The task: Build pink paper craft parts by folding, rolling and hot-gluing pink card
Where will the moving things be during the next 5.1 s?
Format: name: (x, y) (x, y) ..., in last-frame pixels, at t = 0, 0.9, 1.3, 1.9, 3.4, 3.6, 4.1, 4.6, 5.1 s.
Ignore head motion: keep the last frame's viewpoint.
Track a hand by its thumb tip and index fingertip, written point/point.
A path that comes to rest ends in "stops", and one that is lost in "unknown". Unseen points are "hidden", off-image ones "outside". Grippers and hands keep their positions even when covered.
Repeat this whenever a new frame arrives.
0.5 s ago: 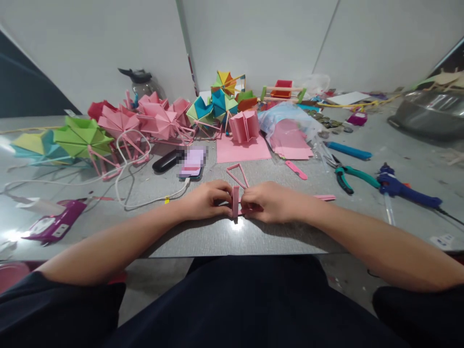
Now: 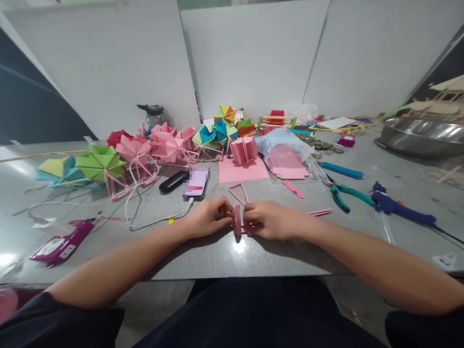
pink card triangle frame: (238, 221) (230, 222) (228, 225) (226, 229) (228, 230) (228, 230) (228, 230) (229, 229) (233, 230)
blue hot glue gun: (395, 206) hidden hidden (335, 228) (256, 237) (256, 237) (256, 238) (263, 232) (266, 229)
left hand: (233, 220)/(231, 217) (227, 217)/(231, 222) (229, 220)/(234, 224) (228, 221)/(233, 228) stops
right hand: (247, 233)/(240, 234) (308, 193)/(306, 190) unknown

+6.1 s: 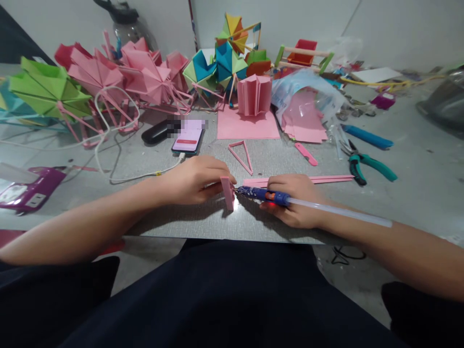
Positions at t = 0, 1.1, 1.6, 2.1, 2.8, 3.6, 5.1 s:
pink card triangle frame: (228, 193) (228, 194) (231, 194) (229, 194) (228, 194) (229, 202) (240, 201)
blue hot glue gun: (265, 195) (297, 169) (363, 177) (425, 184) stops
long pink card strip: (316, 182) (316, 182) (316, 182) (316, 182) (322, 179) (312, 197) (292, 190)
left hand: (227, 185)/(234, 191) (226, 184)/(232, 191) (228, 185)/(231, 191) (226, 183)/(230, 187) (224, 185)/(231, 188) (226, 194)/(235, 196) (235, 192)/(240, 194)
right hand: (256, 205)/(266, 207) (288, 182)/(291, 193) unknown

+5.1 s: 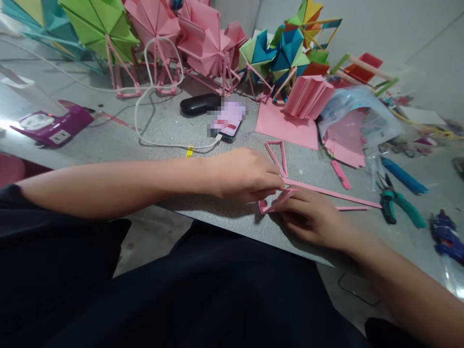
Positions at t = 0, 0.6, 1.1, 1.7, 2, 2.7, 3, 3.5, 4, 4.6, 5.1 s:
long pink card strip: (331, 193) (331, 193) (331, 193) (329, 190) (326, 186) (340, 188) (332, 190) (335, 195) (333, 195) (336, 196) (338, 197)
left hand: (271, 191)/(274, 195) (269, 193)/(271, 195) (268, 192)/(266, 195) (269, 190)/(268, 193) (266, 189)/(267, 191) (269, 190)/(270, 192) (269, 192)/(267, 192) (265, 190)/(267, 192) (267, 191)/(264, 193) (253, 184)/(262, 190) (252, 188)/(255, 195)
right hand: (281, 212)/(266, 214) (276, 215)/(260, 217) (273, 215)/(257, 222) (296, 182)/(291, 182) (300, 182)/(286, 184) (284, 196)/(272, 198) (276, 197)/(263, 198) (275, 193)/(261, 195) (274, 192)/(261, 195) (272, 195)/(263, 194) (274, 196)/(267, 201)

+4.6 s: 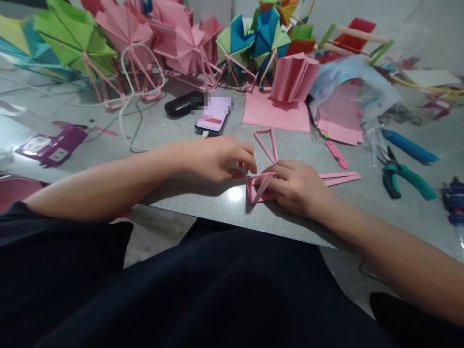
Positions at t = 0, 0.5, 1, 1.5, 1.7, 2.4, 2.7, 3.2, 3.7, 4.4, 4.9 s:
pink card triangle frame: (258, 188) (263, 187) (262, 186) (261, 185) (260, 185) (260, 186) (255, 188) (256, 191) (257, 183) (264, 151) (265, 155)
long pink card strip: (331, 182) (331, 182) (331, 182) (331, 182) (331, 182) (331, 182) (318, 184) (316, 186) (319, 187) (297, 154) (303, 152)
long pink card strip: (325, 176) (327, 178) (324, 176) (321, 175) (321, 175) (318, 176) (308, 175) (310, 175) (317, 176) (304, 132) (319, 126)
left hand: (241, 175)/(251, 180) (243, 180)/(247, 186) (245, 180)/(242, 185) (227, 188)/(249, 191) (226, 192)/(251, 194) (228, 194)/(245, 201) (233, 181)/(237, 181) (247, 181)/(241, 183) (248, 171)/(249, 171) (250, 150)/(247, 149) (253, 150)/(251, 148)
right hand: (262, 184)/(256, 184) (265, 185)/(260, 191) (262, 186)/(253, 188) (262, 185)/(252, 187) (260, 185)/(254, 189) (258, 198)/(256, 194) (253, 201)/(257, 202) (253, 202)/(256, 206) (259, 197)/(263, 206) (259, 178)/(259, 179) (271, 154)/(276, 167)

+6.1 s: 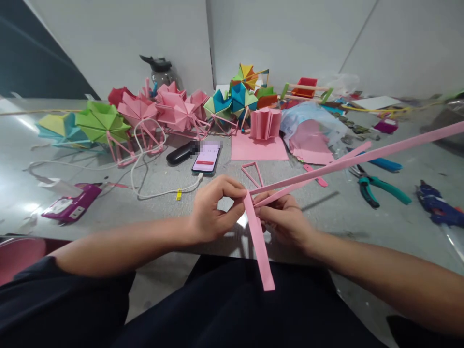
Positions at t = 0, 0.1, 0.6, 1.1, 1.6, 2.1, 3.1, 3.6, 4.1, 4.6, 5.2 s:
pink card triangle frame: (259, 240) (260, 242) (259, 242) (256, 241) (261, 213) (258, 210) (256, 211) (258, 212) (265, 199) (270, 211) (269, 211)
long pink card strip: (314, 175) (322, 175) (343, 175) (348, 175) (340, 158) (328, 164) (340, 164) (329, 162) (290, 138) (322, 76) (328, 42)
long pink card strip: (355, 160) (359, 165) (364, 166) (372, 165) (379, 126) (355, 143) (359, 146) (359, 141) (298, 96) (313, 45) (297, 43)
left hand: (246, 201)/(243, 201) (246, 202)/(245, 203) (249, 203)/(246, 203) (249, 202)/(245, 200) (253, 182)/(247, 182) (250, 180)/(246, 181) (251, 180)/(251, 184) (249, 184)/(247, 192) (246, 177)/(246, 189) (252, 183)/(256, 188) (255, 183)/(259, 192)
right hand: (249, 211)/(252, 210) (249, 211)/(254, 211) (249, 213)/(254, 211) (248, 210)/(256, 213) (253, 194)/(261, 200) (252, 194)/(258, 198) (255, 192)/(259, 196) (256, 192)/(258, 196) (259, 195)/(261, 194) (258, 185)/(257, 189) (266, 184)/(267, 193)

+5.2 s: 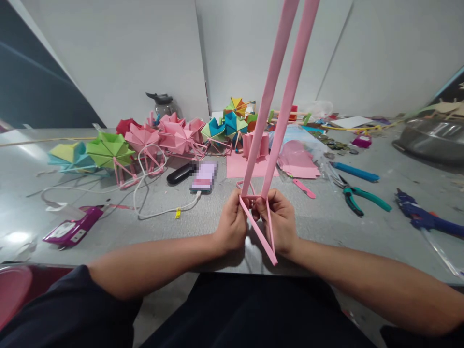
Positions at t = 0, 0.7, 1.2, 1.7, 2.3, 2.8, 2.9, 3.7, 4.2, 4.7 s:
pink card triangle frame: (262, 223) (260, 225) (256, 236) (253, 243) (252, 245) (253, 248) (253, 248) (259, 238) (250, 234) (252, 226)
long pink card strip: (290, 93) (224, 100) (131, 176) (131, 217) (138, 289) (203, 298) (205, 298) (146, 152) (193, 143) (207, 152)
long pink card strip: (269, 93) (202, 103) (124, 188) (123, 232) (149, 271) (192, 291) (194, 291) (129, 204) (165, 148) (186, 152)
left hand: (248, 198)/(253, 207) (255, 205)/(253, 204) (261, 209)/(255, 207) (261, 218)/(255, 215) (261, 223)/(254, 219) (262, 231)/(254, 224) (262, 232)/(254, 225) (259, 208)/(249, 210) (259, 207)/(246, 204) (259, 208)/(247, 205)
right hand: (256, 198)/(260, 207) (252, 200)/(259, 207) (256, 207)/(254, 212) (254, 214)/(254, 218) (258, 221)/(254, 223) (256, 225)/(256, 227) (257, 225)/(255, 229) (253, 212)/(251, 209) (250, 208)/(249, 208) (252, 206)/(250, 209)

